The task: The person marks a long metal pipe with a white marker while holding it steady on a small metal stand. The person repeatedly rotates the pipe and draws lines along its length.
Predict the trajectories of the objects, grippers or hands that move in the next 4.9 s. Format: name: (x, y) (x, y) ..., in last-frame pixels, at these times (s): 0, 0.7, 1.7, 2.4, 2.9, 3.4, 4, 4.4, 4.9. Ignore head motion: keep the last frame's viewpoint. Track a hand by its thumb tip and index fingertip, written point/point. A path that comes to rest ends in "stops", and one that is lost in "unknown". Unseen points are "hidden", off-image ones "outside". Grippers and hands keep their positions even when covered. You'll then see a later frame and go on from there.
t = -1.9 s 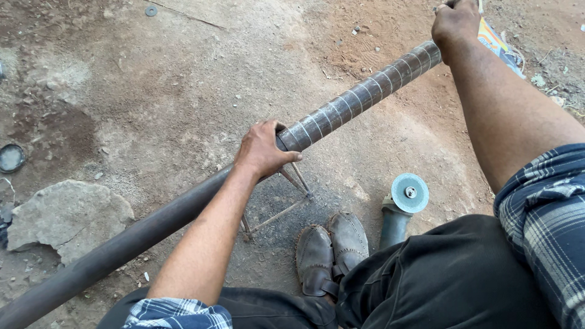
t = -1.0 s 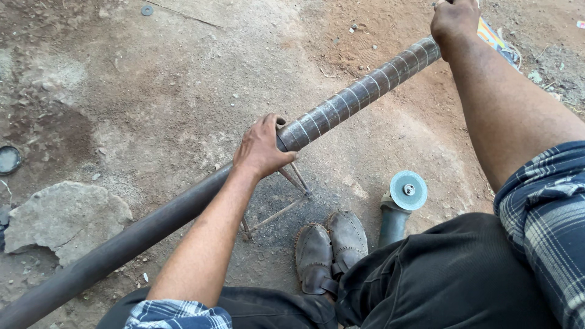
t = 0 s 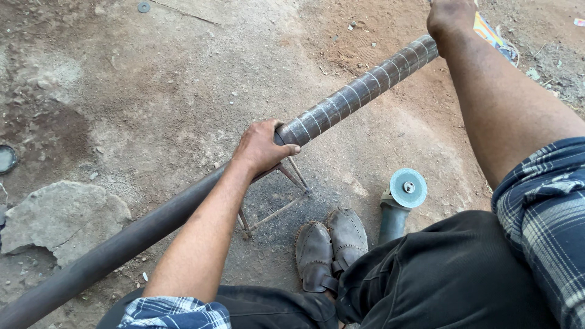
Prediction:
left hand: (299, 153)/(283, 136) (303, 159)/(282, 127) (292, 150)/(277, 136) (298, 156)/(278, 118) (297, 159)/(278, 124) (298, 153)/(279, 133) (298, 152)/(280, 139) (297, 151)/(280, 138) (292, 158)/(275, 134)

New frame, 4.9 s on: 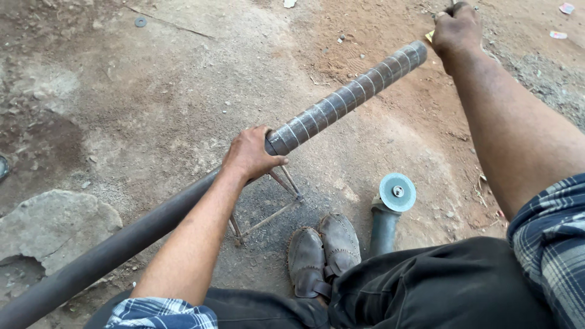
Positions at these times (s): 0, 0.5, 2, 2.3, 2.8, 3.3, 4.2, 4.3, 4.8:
long metal pipe with white markings: (241, 166) (240, 167) (240, 185) (233, 188) (237, 183) (232, 186) (233, 186) (239, 183) (251, 171)
small white marker: hidden hidden hidden hidden (288, 135) (284, 136) (368, 31) (387, 25) (428, 15)
left hand: (286, 164)/(269, 141) (284, 163)/(268, 145) (250, 218)/(225, 160) (200, 236)/(193, 212) (195, 211)/(189, 197) (206, 227)/(191, 204) (272, 199)/(244, 149) (291, 185)/(266, 138) (296, 160)/(276, 127)
right hand: (441, 14)/(447, 16) (464, 23)/(468, 25) (422, 52)/(425, 48) (314, 112)/(314, 107) (289, 133)/(286, 129) (285, 135)/(283, 132) (340, 65)/(341, 63) (357, 60)/(357, 59) (392, 51)/(393, 52)

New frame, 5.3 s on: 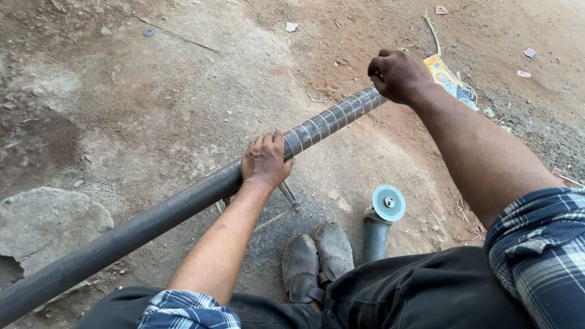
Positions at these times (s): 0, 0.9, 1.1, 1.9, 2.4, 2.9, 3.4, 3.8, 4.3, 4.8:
long metal pipe with white markings: (245, 171) (243, 170) (242, 170) (224, 176) stops
small white marker: (404, 51) (407, 56) (405, 56) (277, 135) (276, 136) (283, 121) (290, 105) (291, 106) stops
left hand: (290, 163)/(274, 132) (290, 162)/(273, 133) (290, 163)/(273, 134) (199, 210)/(192, 188) (202, 206)/(192, 188) (198, 200)/(194, 186) (203, 209)/(192, 185) (206, 206)/(195, 185) (198, 203)/(189, 185) (197, 210)/(191, 189)
right hand: (373, 78)/(374, 78) (376, 84)/(377, 84) (375, 85)/(376, 84) (275, 133)/(276, 132) (274, 134)/(274, 132) (274, 131)/(279, 129) (270, 132)/(276, 133) (269, 130)/(274, 131) (275, 129)/(275, 128) (278, 131)/(277, 130)

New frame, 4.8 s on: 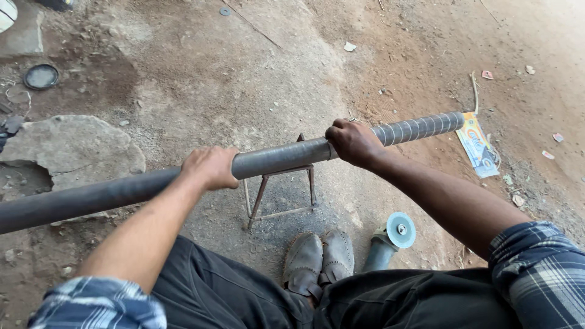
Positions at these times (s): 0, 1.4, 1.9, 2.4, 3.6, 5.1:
left hand: (233, 184)/(232, 163) (240, 180)/(237, 160) (231, 184)/(231, 168) (233, 185)/(234, 167) (231, 183)/(229, 161) (269, 186)/(253, 144)
right hand: (330, 138)/(329, 138) (332, 134)/(333, 136) (329, 138)/(328, 138) (327, 138)/(329, 140) (326, 134)/(328, 135) (392, 106)/(391, 106)

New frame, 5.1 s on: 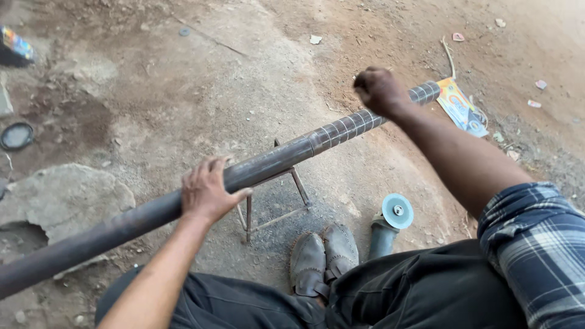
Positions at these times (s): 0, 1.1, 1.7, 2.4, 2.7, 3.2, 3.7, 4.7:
long metal pipe with white markings: (254, 170) (265, 158) (266, 165) (262, 166) (260, 164) stops
left hand: (252, 196)/(226, 159) (315, 158)/(299, 144) (294, 154)/(289, 147) (296, 163)/(288, 152) (300, 168)/(287, 145) (305, 166)/(290, 138) (310, 162)/(290, 139) (311, 165)/(291, 129)
right hand: (357, 89)/(357, 90) (405, 85)/(404, 84) (420, 100)/(421, 100) (424, 101)/(426, 101) (428, 97)/(432, 97) (431, 93)/(434, 95) stops

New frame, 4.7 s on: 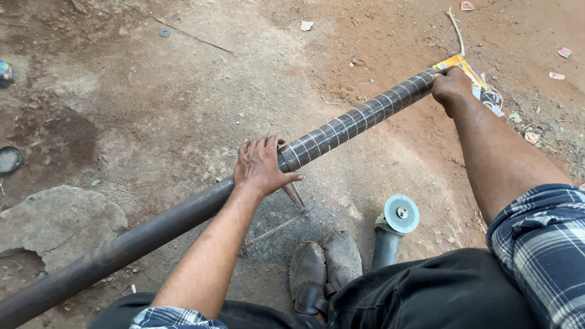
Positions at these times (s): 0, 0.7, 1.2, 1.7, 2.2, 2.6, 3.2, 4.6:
long metal pipe with white markings: (249, 179) (250, 177) (247, 178) (245, 179) (245, 179) (245, 180) (244, 180) (236, 187)
left hand: (301, 181)/(277, 143) (300, 174)/(279, 151) (300, 171)/(283, 158) (297, 171)/(284, 164) (296, 170)/(282, 163) (295, 170)/(281, 164) (295, 167)/(281, 160) (204, 209)/(201, 191)
right hand: (436, 76)/(441, 78) (436, 76)/(441, 77) (435, 75)/(440, 76) (437, 77)/(441, 77) (437, 78)/(440, 78) (438, 76)/(440, 77) (437, 76)/(440, 77) (301, 144)/(301, 141)

